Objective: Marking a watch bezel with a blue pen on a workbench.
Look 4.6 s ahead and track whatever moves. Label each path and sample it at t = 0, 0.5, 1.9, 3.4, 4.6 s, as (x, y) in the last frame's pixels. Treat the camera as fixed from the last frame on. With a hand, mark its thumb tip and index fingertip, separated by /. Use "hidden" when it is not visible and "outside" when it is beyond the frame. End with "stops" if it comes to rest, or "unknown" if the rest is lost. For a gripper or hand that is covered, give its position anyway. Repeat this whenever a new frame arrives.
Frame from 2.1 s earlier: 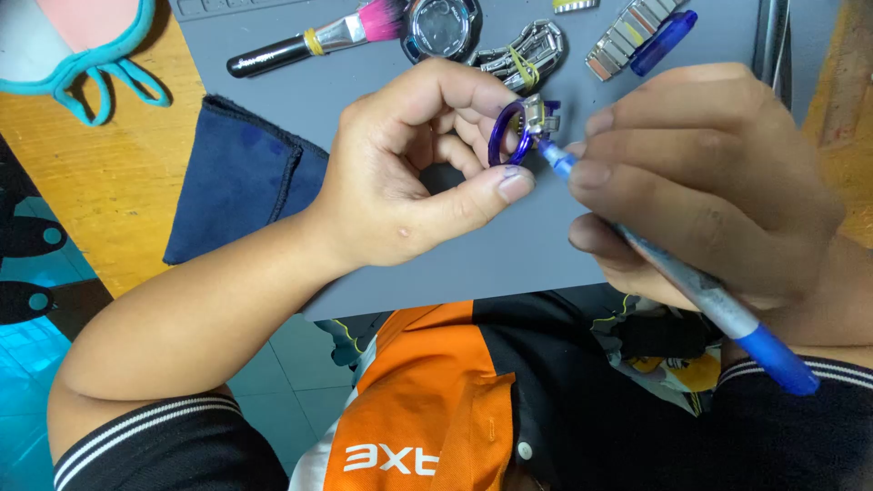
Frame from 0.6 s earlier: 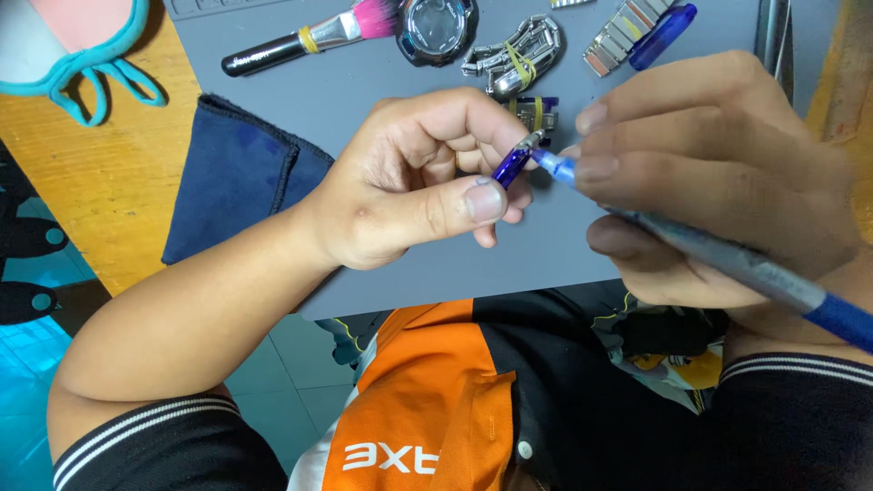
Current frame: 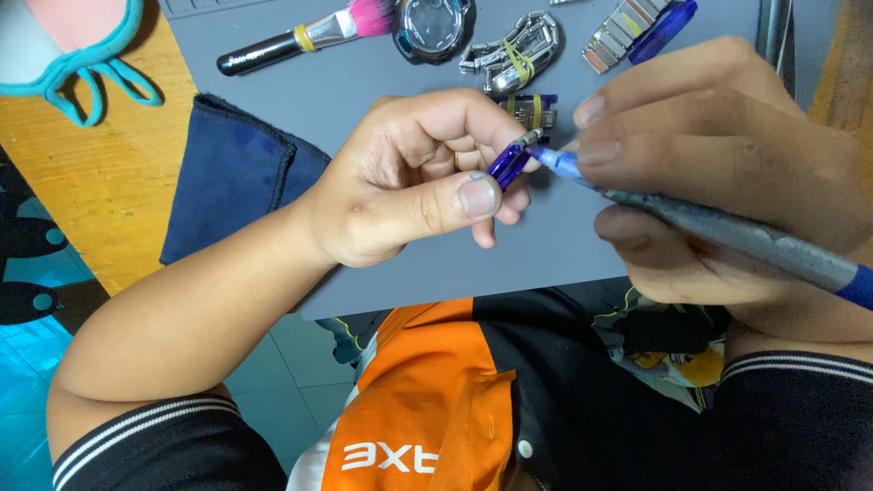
purple-blue watch bezel: (511, 161) (514, 165) (510, 166) (515, 164) (503, 137)
blue and gray marker pen: (730, 233) (724, 252) (716, 267) (712, 265) (727, 255)
left hand: (493, 195)/(524, 171) (492, 203)/(529, 177) (486, 197)/(526, 174) (502, 206)/(528, 163) (508, 157)/(488, 92)
right hand: (613, 226)/(591, 162) (606, 242)/(598, 171) (601, 243)/(600, 167) (583, 244)/(585, 175) (593, 235)/(580, 176)

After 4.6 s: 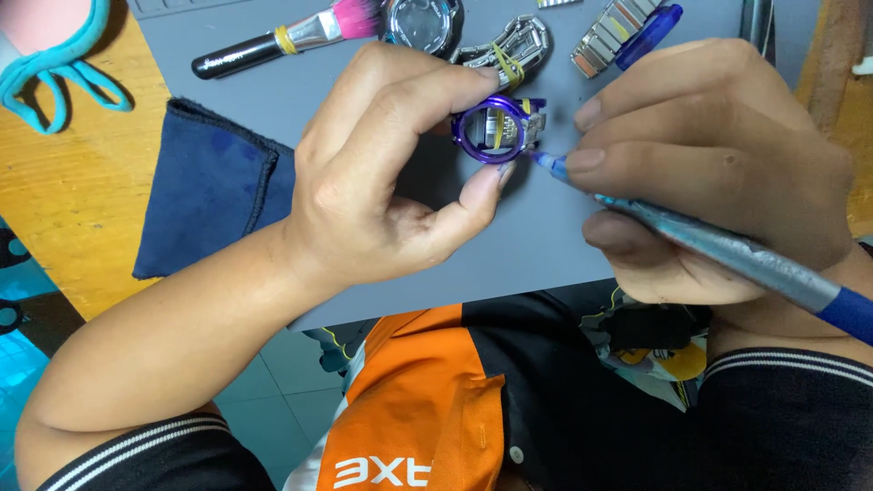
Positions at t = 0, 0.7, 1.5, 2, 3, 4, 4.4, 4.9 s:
purple-blue watch bezel: (494, 131) (492, 129) (494, 135) (497, 138) (498, 140) (503, 143) stops
blue and gray marker pen: (730, 250) (718, 245) (721, 236) (726, 232) (733, 222) (750, 227) (742, 239) (741, 233)
left hand: (499, 152)/(477, 83) (494, 146)/(485, 85) (499, 151)/(485, 92) (497, 153)/(494, 99) (502, 155)/(498, 99) (507, 156)/(496, 93) (516, 157)/(505, 99) (513, 154)/(503, 96)
right hand: (591, 232)/(575, 170) (571, 222)/(558, 170) (586, 221)/(576, 162) (588, 217)/(581, 155) (619, 197)/(608, 148) (627, 198)/(616, 140) (608, 215)/(598, 157) (608, 206)/(601, 150)

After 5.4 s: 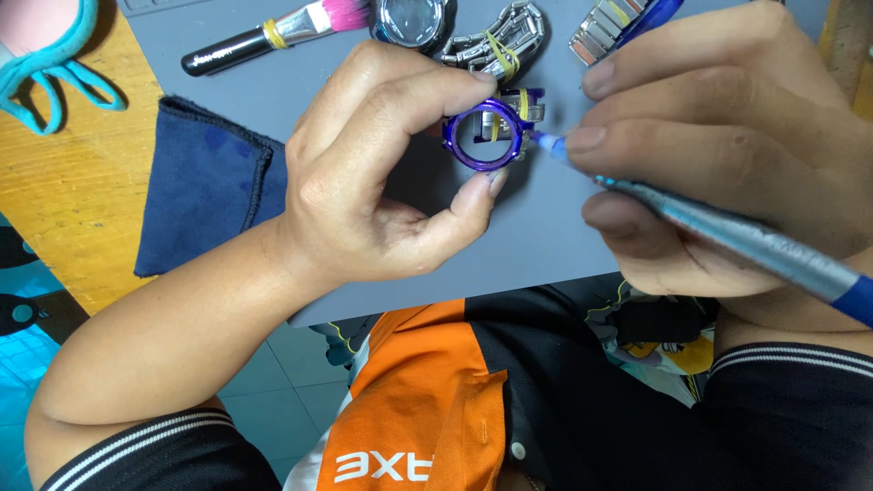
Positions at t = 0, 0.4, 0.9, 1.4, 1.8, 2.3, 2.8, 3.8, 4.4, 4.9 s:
blue and gray marker pen: (730, 232) (739, 223) (743, 228) (744, 234) (742, 250) (739, 247) (738, 247) (737, 244) (733, 257) (732, 252)
left hand: (495, 152)/(478, 84) (497, 153)/(481, 86) (495, 161)/(478, 87) (492, 166)/(478, 80) (490, 167)/(474, 80) stops
right hand: (590, 203)/(579, 147) (603, 196)/(601, 141) (613, 206)/(600, 146) (614, 223)/(597, 161) (604, 242)/(593, 167) (607, 243)/(593, 170) (608, 240)/(595, 164) (602, 234)/(592, 160) (588, 241)/(575, 174) (591, 232)/(589, 159)

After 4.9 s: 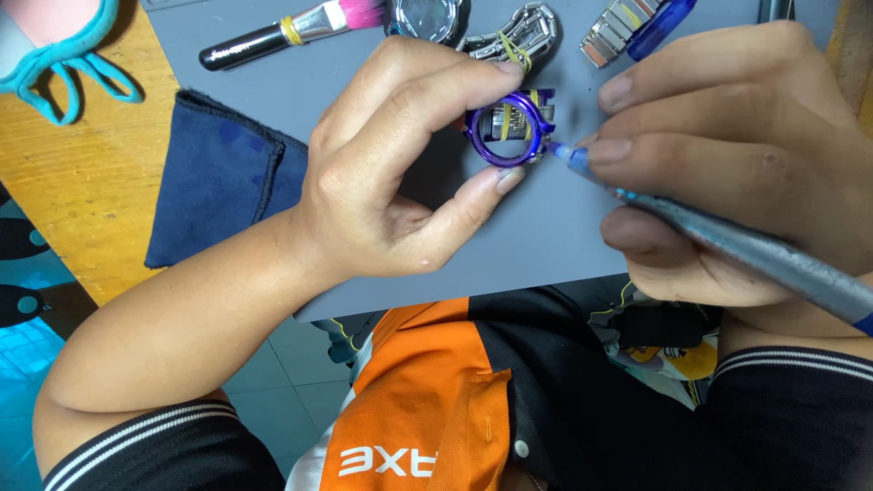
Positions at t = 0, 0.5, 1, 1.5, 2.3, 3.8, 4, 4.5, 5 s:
right hand: (608, 228)/(608, 155) (611, 228)/(607, 159) (601, 234)/(602, 165) (610, 220)/(605, 152) (602, 244)/(591, 174) (616, 241)/(605, 166) (620, 235)/(609, 165) (609, 240)/(602, 168) (617, 227)/(609, 155)

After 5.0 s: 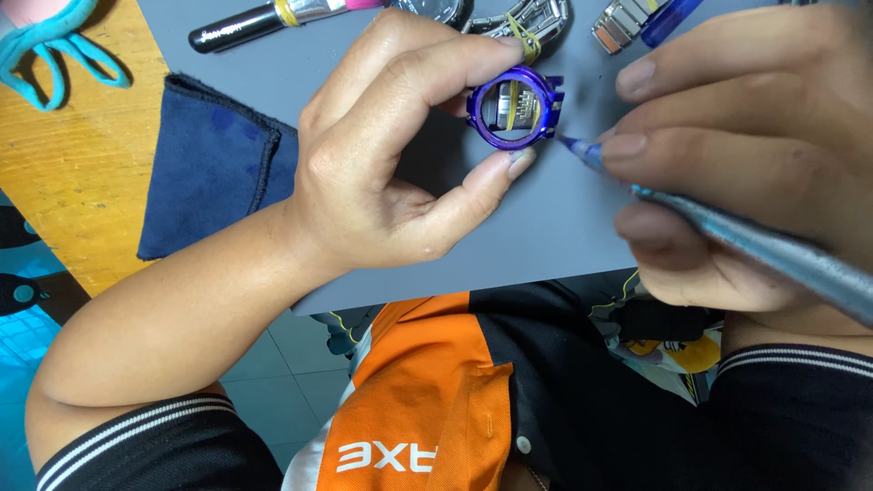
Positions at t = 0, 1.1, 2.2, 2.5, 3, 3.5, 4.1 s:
purple-blue watch bezel: (513, 108) (508, 107) (508, 133) (511, 138) (516, 141) (517, 146) (516, 150)
blue and gray marker pen: (764, 245) (766, 229) (736, 254) (736, 250) (743, 252) stops
left hand: (516, 141)/(503, 49) (514, 142)/(500, 49) (480, 180)/(537, 115) (486, 194)/(536, 124) (493, 199)/(543, 128) (489, 194)/(549, 138) (492, 206)/(542, 145)
right hand: (627, 223)/(621, 146) (651, 214)/(637, 134) (602, 227)/(598, 138) (596, 221)/(601, 140) (607, 232)/(602, 144) (614, 249)/(597, 164) (608, 253)/(596, 169)

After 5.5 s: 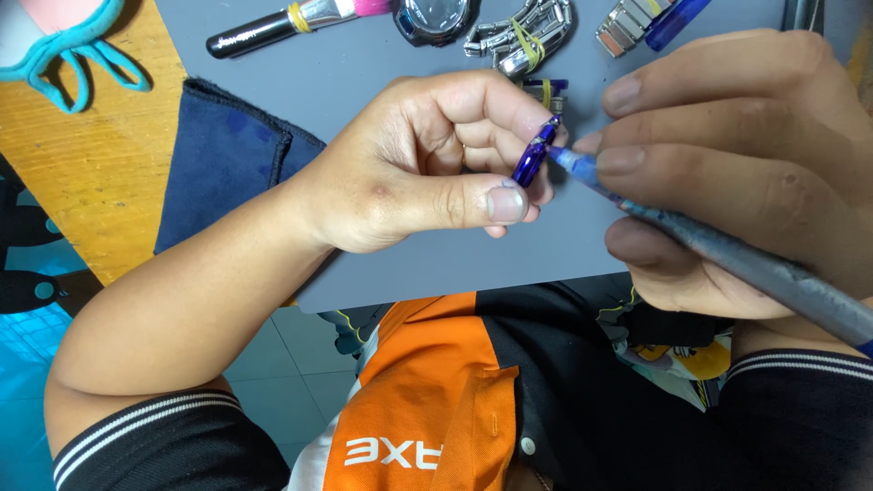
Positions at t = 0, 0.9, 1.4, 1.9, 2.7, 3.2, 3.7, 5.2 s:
purple-blue watch bezel: (535, 153) (535, 156) (532, 158) (537, 163) (535, 177) (531, 166) (533, 166) (544, 180)
blue and gray marker pen: (743, 259) (754, 262) (754, 257) (769, 249) (830, 313) (803, 294) (793, 289) (834, 262)
left hand: (520, 209)/(554, 153) (514, 210)/(555, 161) (504, 204)/(556, 155) (510, 210)/(562, 162) (511, 219)/(559, 181) (502, 200)/(544, 182) (508, 203)/(549, 177) (515, 237)/(568, 152)
right hand: (615, 251)/(611, 168) (621, 262)/(609, 168) (630, 254)/(617, 163) (642, 234)/(634, 155) (643, 267)/(628, 187) (624, 241)/(620, 164) (621, 234)/(617, 158) (682, 245)/(664, 170)

